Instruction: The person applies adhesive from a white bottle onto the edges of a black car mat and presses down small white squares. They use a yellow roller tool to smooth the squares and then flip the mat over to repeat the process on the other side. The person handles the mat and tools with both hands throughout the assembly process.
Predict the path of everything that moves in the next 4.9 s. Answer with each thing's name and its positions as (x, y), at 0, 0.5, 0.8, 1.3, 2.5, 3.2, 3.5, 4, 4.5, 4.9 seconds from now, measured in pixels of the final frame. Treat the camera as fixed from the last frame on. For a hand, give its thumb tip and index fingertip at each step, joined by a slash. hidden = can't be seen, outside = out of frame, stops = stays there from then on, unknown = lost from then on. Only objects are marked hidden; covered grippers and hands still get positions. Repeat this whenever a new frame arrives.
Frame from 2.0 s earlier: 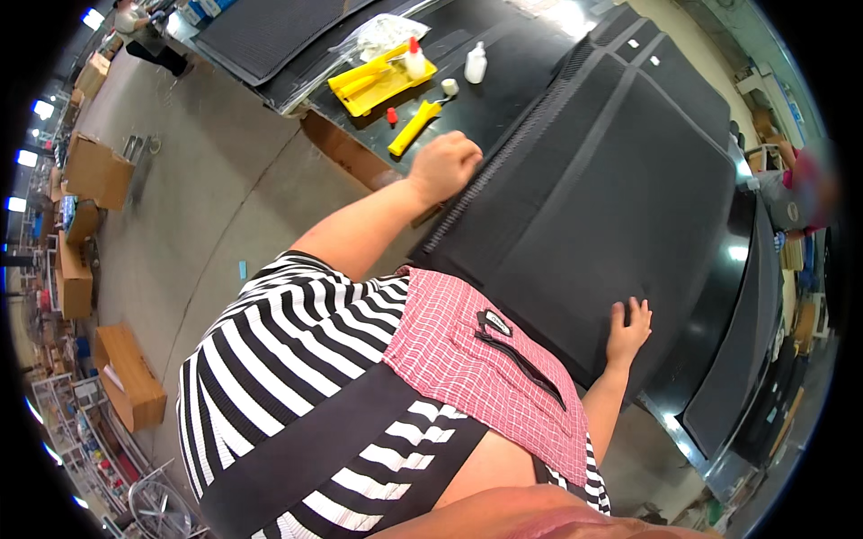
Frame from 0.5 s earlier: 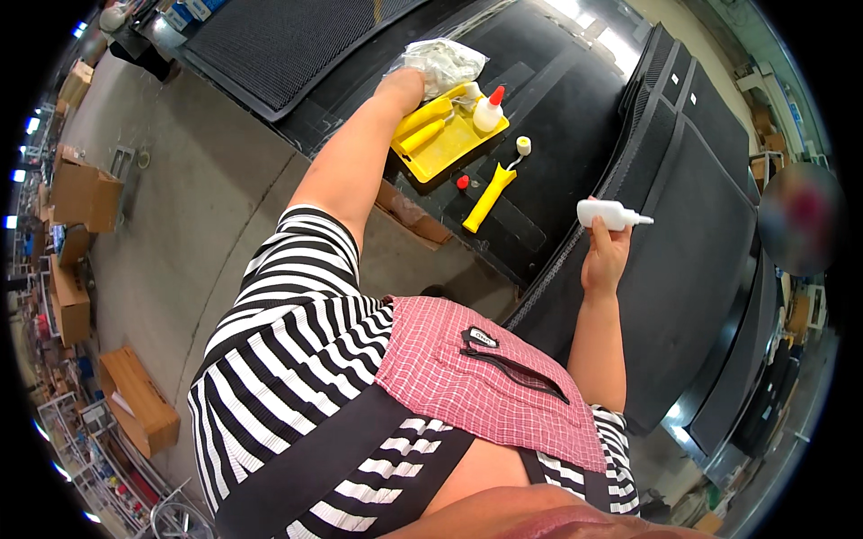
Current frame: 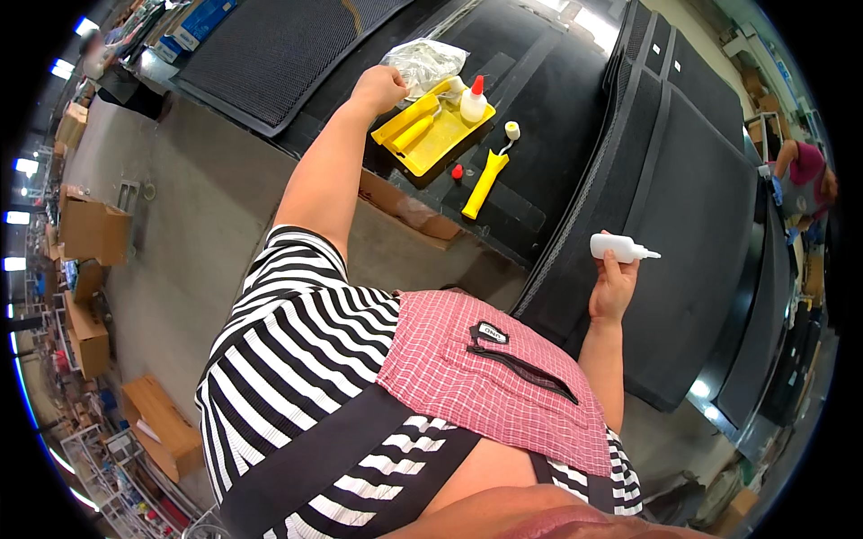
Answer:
white glue bottle: (619, 248) (658, 266) (675, 267) (636, 200) (649, 167) (649, 167) (646, 161) (650, 165) stops
small white label: hidden (485, 166) (569, 265) stops
left hand: (404, 92)/(399, 90) (478, 167)/(491, 154) (566, 264)/(564, 265) (562, 251)/(566, 249) stops
right hand: (610, 249)/(620, 237) (659, 272)/(658, 267) (682, 262)/(675, 256) (613, 190)/(621, 187) (639, 156)/(636, 162) (639, 156)/(637, 162) (631, 153)/(636, 158) (640, 153)/(636, 158) stops

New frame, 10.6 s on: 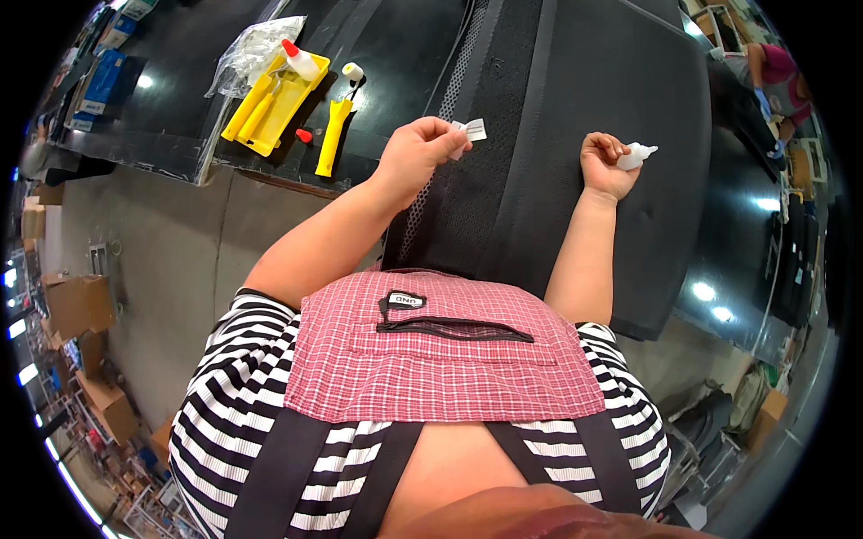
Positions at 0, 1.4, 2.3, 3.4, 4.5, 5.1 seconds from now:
small roller with yellow handle: (333, 132) (333, 132) (333, 132) (338, 112) (505, 134) (502, 106)
small white label: (475, 131) (492, 76) (492, 69) stops
left hand: (462, 134)/(461, 142) (492, 127)/(488, 115) (493, 111)/(485, 102) (384, 134)/(371, 131) (452, 187)/(445, 175) (451, 191)/(447, 179)
right hand: (640, 159)/(627, 154) (497, 66)/(502, 69) (497, 62)/(503, 66) (512, 134)/(513, 132) (506, 136)/(519, 123) (505, 114)/(517, 93)

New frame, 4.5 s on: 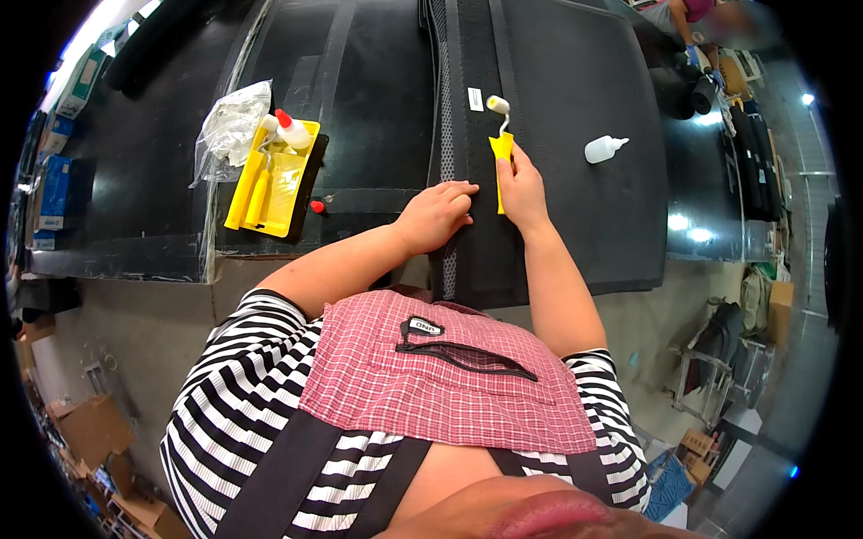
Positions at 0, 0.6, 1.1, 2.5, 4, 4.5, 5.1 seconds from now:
white glue bottle: (603, 148) (603, 148) (603, 148) (603, 148) (603, 148) (601, 130) (561, 88)
small roller with yellow handle: (503, 159) (494, 135) (502, 119) (495, 151) (463, 187) (468, 191) (486, 192)
left hand: (468, 217)/(461, 209) (468, 222)/(462, 212) (467, 222)/(461, 213) (468, 221)/(459, 213) (472, 200)/(461, 206) (470, 200)/(459, 209) (488, 206)/(477, 213)
right hand: (501, 160)/(505, 144) (493, 140)/(496, 117) (502, 126)/(505, 105) (495, 159)/(500, 135) (586, 158)/(609, 155) (590, 127)/(587, 122) (551, 82)/(551, 81)

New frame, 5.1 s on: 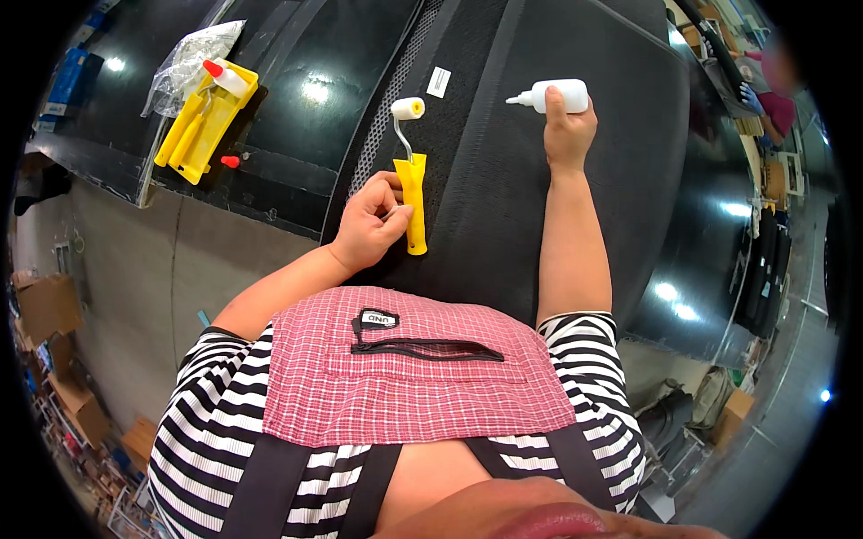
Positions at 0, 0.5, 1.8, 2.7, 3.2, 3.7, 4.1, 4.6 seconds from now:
right hand: (549, 88)/(554, 88) (546, 84)/(544, 86) (540, 88)/(538, 88) (539, 95)/(536, 95) (541, 102)/(538, 100) (556, 96)/(554, 96) (551, 94)/(549, 94) (550, 101)/(546, 101)

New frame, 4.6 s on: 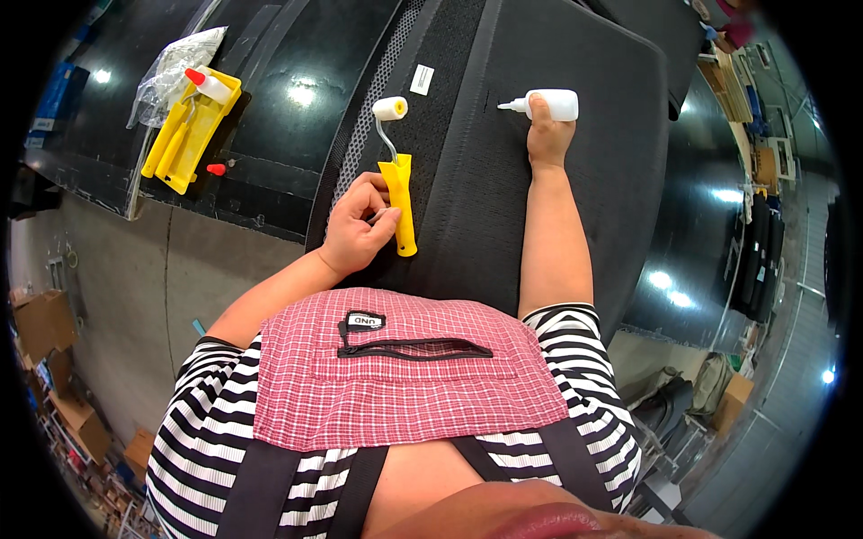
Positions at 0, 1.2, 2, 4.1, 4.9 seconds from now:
white glue bottle: (547, 105) (543, 110) (541, 93) (601, 158) (595, 165)
small roller with yellow handle: (401, 194) (397, 194) (396, 194) (403, 174) (399, 177)
small white label: hidden (374, 217) (375, 217) hidden (430, 217)
left hand: (395, 213)/(380, 219) (395, 214)/(379, 217) (395, 215)/(379, 219) (399, 188)/(386, 193) (430, 207)/(428, 194)
right hand: (536, 95)/(532, 95) (534, 102)/(531, 100) (530, 83)/(526, 85) (610, 172)/(590, 148) (440, 205)/(439, 198)

